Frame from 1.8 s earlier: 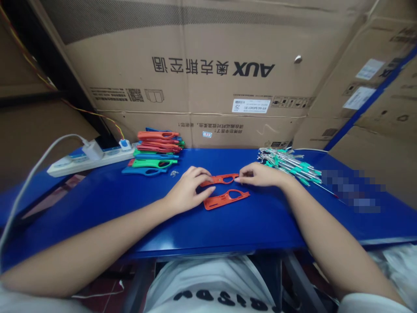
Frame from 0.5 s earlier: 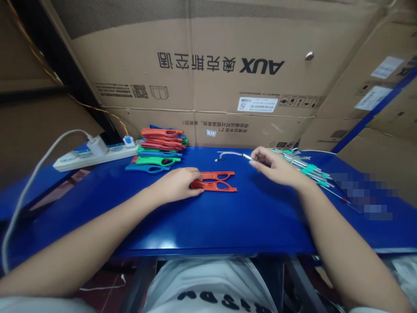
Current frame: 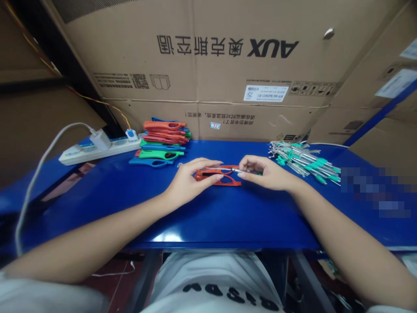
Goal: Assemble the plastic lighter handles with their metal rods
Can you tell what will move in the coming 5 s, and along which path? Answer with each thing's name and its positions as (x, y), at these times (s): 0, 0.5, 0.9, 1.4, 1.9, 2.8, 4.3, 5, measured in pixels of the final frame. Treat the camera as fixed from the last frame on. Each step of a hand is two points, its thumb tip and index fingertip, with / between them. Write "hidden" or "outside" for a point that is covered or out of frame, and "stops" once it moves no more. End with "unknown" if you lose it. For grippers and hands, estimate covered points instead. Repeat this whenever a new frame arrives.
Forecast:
metal rod with green tip and wires: (247, 173) (241, 183) (242, 185) (245, 167) (245, 179) (249, 181) (249, 184) (251, 185)
left hand: (223, 178)/(222, 165) (226, 187)/(227, 185) (227, 187)/(225, 184) (219, 178)/(218, 159) (217, 176)/(216, 172) (212, 178)/(216, 177) (215, 181)/(218, 181) (214, 187)/(214, 185)
right hand: (239, 177)/(242, 174) (232, 188)/(233, 184) (233, 187)/(234, 186) (242, 171)/(242, 171) (244, 184)/(242, 181) (246, 182)/(247, 182) (242, 183)/(247, 187) (244, 185)/(247, 187)

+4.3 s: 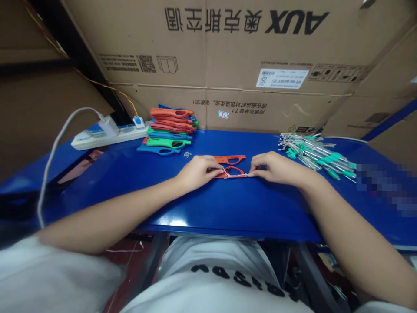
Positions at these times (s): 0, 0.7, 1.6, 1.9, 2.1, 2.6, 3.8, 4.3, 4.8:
red plastic lighter handle half: (225, 174) (226, 174) (224, 180) (223, 180) (222, 181) (222, 182) (222, 183) (223, 182) (228, 181)
left hand: (222, 171)/(225, 171) (221, 177)/(220, 175) (227, 185)/(231, 178) (225, 185)/(235, 177) (224, 186)/(234, 183) (227, 189)/(232, 185) stops
right hand: (250, 174)/(254, 178) (251, 176)/(254, 178) (237, 174)/(239, 179) (240, 179)/(239, 179) (243, 186)/(239, 180) (242, 181)/(242, 179) (240, 188)/(236, 182) (239, 189)/(236, 182) (241, 188)/(239, 181)

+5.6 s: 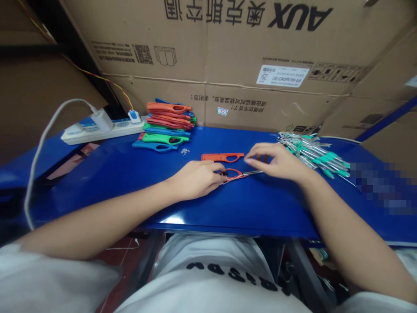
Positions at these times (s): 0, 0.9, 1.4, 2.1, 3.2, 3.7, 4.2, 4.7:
metal rod with green tip and wires: (253, 172) (260, 174) (259, 175) (262, 177) hidden hidden hidden hidden
green plastic lighter trigger: hidden (290, 154) (281, 156) (261, 157) (236, 172) (230, 175) stops
left hand: (222, 183)/(227, 182) (220, 177)/(218, 177) (218, 178)/(219, 177) (218, 180)/(229, 171) (225, 182)/(228, 174) (225, 183)/(224, 174) stops
right hand: (249, 162)/(248, 163) (292, 158)/(288, 153) (285, 161)/(279, 157) (262, 154)/(257, 157) (242, 174)/(243, 176) (237, 174)/(238, 178) (237, 176)/(237, 179) (238, 178)/(236, 184)

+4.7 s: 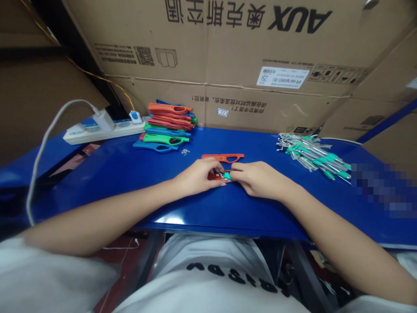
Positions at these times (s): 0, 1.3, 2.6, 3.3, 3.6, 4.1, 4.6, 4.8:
red plastic lighter handle half: (217, 177) (222, 173) (229, 176) (226, 177) (219, 178) (220, 178) (224, 173) (224, 173)
metal rod with green tip and wires: hidden hidden (271, 178) (264, 176) (280, 174) (281, 174) (256, 175) (256, 175)
green plastic lighter trigger: (226, 176) (231, 173) (241, 175) (236, 175) (235, 174) (234, 173) stops
clear lighter fuel tank: hidden hidden hidden (242, 148) (224, 161) (214, 162) (217, 162) (217, 160)
left hand: (226, 184)/(224, 175) (225, 178)/(224, 173) (222, 180)/(227, 174) (228, 168)/(229, 163) (228, 161)/(229, 161) (221, 151)/(219, 163) (228, 164)/(219, 167) (225, 163)/(218, 166)
right hand: (238, 179)/(235, 184) (245, 178)/(247, 177) (289, 154)/(298, 155) (248, 158)/(251, 159) (230, 172)/(232, 171) (231, 178)/(232, 179) (235, 162)/(239, 162) (237, 160)/(240, 159)

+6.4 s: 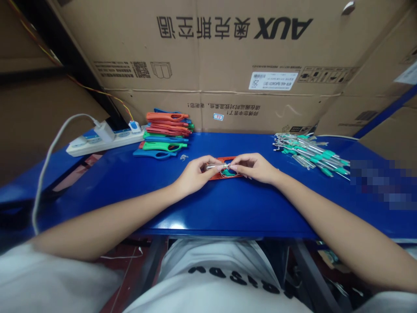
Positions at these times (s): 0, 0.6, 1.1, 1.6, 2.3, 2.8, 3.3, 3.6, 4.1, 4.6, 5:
left hand: (224, 167)/(222, 167) (225, 170)/(224, 168) (225, 169)/(224, 168) (225, 170)/(224, 168) (223, 164)/(222, 166) (218, 160)/(221, 165) (225, 170)/(224, 168) stops

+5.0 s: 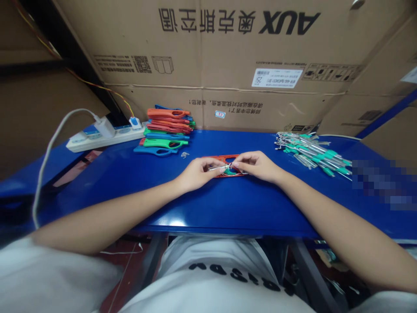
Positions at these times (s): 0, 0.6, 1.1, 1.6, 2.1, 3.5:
left hand: (227, 170)/(226, 168) (226, 171)/(226, 169) (227, 170)/(228, 169) (226, 170)/(229, 168) (228, 169)/(229, 167) (220, 176)/(220, 173)
right hand: (232, 165)/(233, 168) (232, 166)/(232, 168) (231, 166)/(231, 169) (230, 167)/(230, 170) (231, 164)/(233, 167) (235, 157)/(233, 163)

